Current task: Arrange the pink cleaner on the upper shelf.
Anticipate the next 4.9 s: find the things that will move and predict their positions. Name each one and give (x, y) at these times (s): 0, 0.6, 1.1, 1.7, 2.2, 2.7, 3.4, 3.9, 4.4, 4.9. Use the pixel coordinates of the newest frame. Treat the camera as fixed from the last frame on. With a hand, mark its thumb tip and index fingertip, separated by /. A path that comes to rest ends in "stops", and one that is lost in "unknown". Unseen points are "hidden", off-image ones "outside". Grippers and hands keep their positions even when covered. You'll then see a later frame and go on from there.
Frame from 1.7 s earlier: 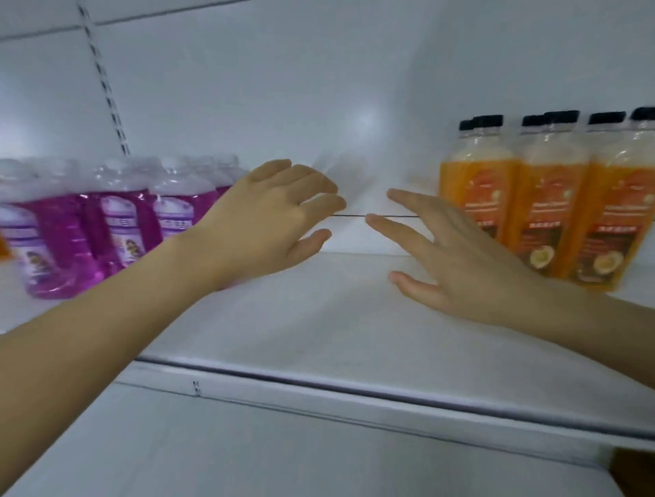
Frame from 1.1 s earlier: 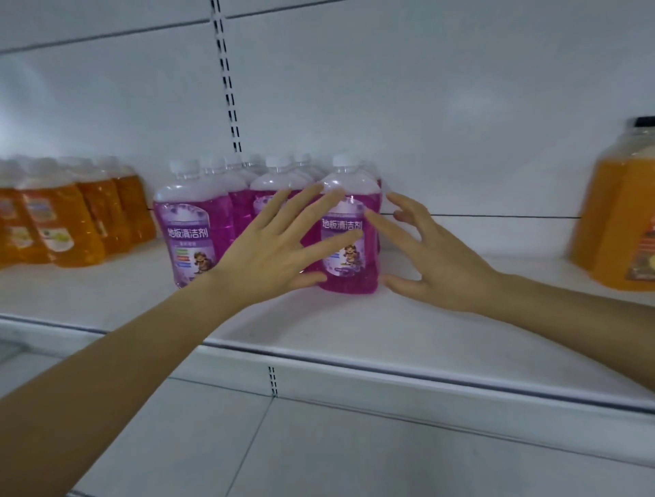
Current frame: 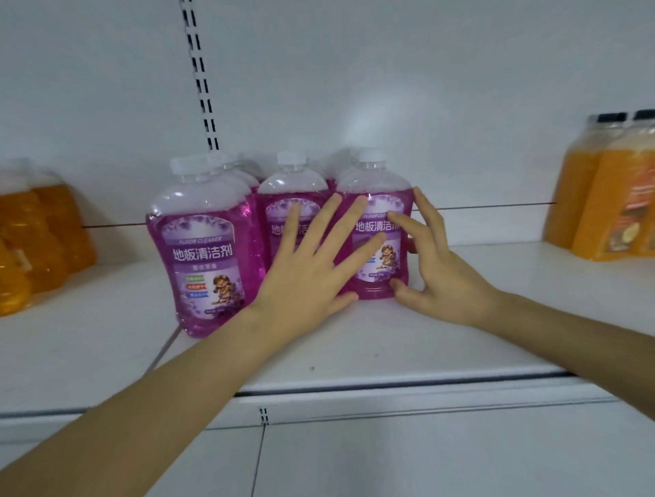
left hand: (347, 293)/(374, 222) (345, 288)/(370, 223) (318, 261)/(324, 223) (283, 281)/(287, 238) (217, 304)/(209, 226) (217, 302)/(206, 224) (323, 272)/(327, 216) (310, 272)/(320, 221) (313, 276)/(316, 229) (313, 272)/(314, 232)
right hand: (389, 278)/(384, 213) (389, 279)/(385, 205) (382, 267)/(376, 211) (324, 287)/(307, 226) (240, 297)/(229, 225) (238, 295)/(228, 228) (355, 259)/(357, 190) (359, 251)/(390, 174) (351, 270)/(385, 178) (348, 269)/(380, 181)

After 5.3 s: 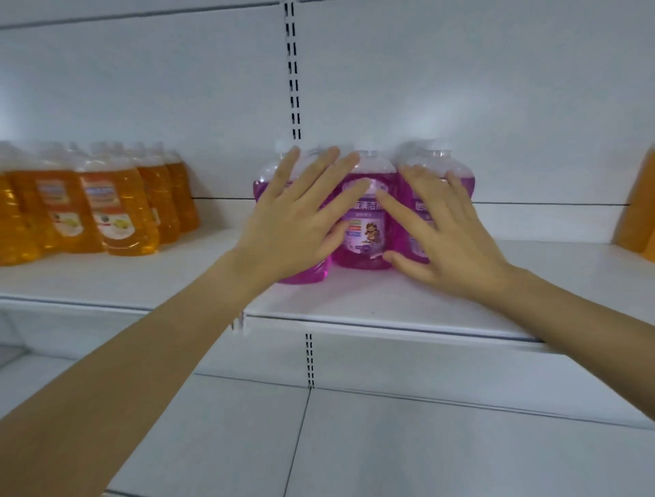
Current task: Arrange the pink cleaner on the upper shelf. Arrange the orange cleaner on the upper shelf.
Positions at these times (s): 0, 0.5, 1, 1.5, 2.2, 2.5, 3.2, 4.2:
orange cleaner bottle with white cap: (115, 202) (115, 202) (115, 202) (121, 201) (121, 202) (125, 202) (113, 201) (128, 202)
left hand: (343, 210)/(357, 175) (20, 242)/(42, 213) (63, 249)/(73, 208) (106, 248)/(107, 190) (106, 243)/(103, 201) (105, 244)/(104, 203) (72, 223)/(75, 196) outside
right hand: (385, 244)/(381, 184) (112, 269)/(79, 221) (106, 234)/(109, 182) (119, 236)/(119, 180) (115, 239)/(100, 179) (116, 239)/(111, 183) (109, 227)/(86, 187) (11, 241)/outside

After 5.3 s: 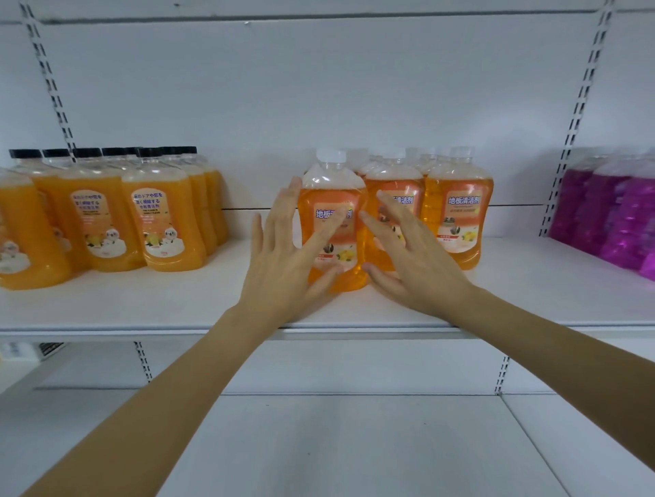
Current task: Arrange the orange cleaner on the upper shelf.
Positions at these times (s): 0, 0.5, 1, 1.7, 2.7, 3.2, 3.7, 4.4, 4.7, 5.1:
orange cleaner bottle with black cap: (164, 212) (164, 212) (164, 212) (164, 212) (159, 211) (159, 212) (157, 211) (162, 212) (146, 211) (146, 211)
left hand: (347, 259)/(339, 205) (402, 243)/(409, 207) (406, 243)/(406, 211) (127, 257)/(142, 223) (159, 255)/(147, 192) (159, 252)/(149, 193) (147, 249)/(134, 194) (134, 254)/(118, 197) (64, 229)/(63, 194) (5, 257)/outside
right hand: (363, 257)/(362, 205) (445, 242)/(450, 188) (447, 239)/(452, 185) (185, 254)/(155, 216) (159, 252)/(168, 180) (157, 251)/(168, 180) (155, 252)/(165, 188) (169, 255)/(162, 202) (129, 237)/(128, 188) (18, 262)/outside

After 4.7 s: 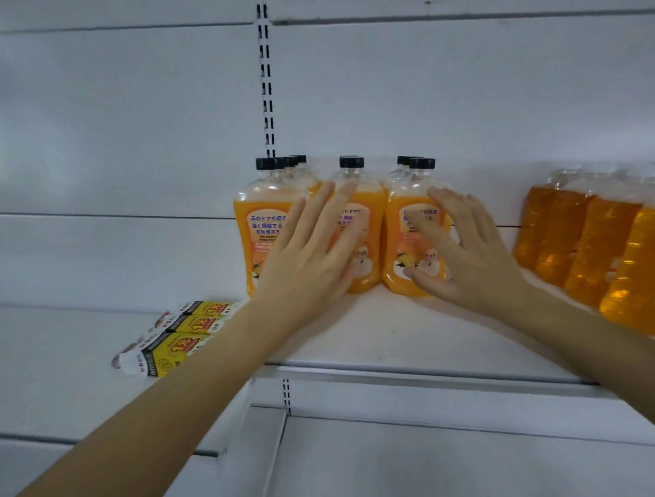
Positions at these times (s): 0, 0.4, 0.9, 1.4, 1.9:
left hand: (355, 249)/(356, 210) (288, 277)/(278, 209) (285, 282)/(277, 211) (313, 234)/(320, 190) (348, 228)/(342, 193)
right hand: (404, 259)/(413, 204) (299, 283)/(290, 224) (301, 281)/(294, 227) (345, 260)/(336, 208) (407, 249)/(406, 199)

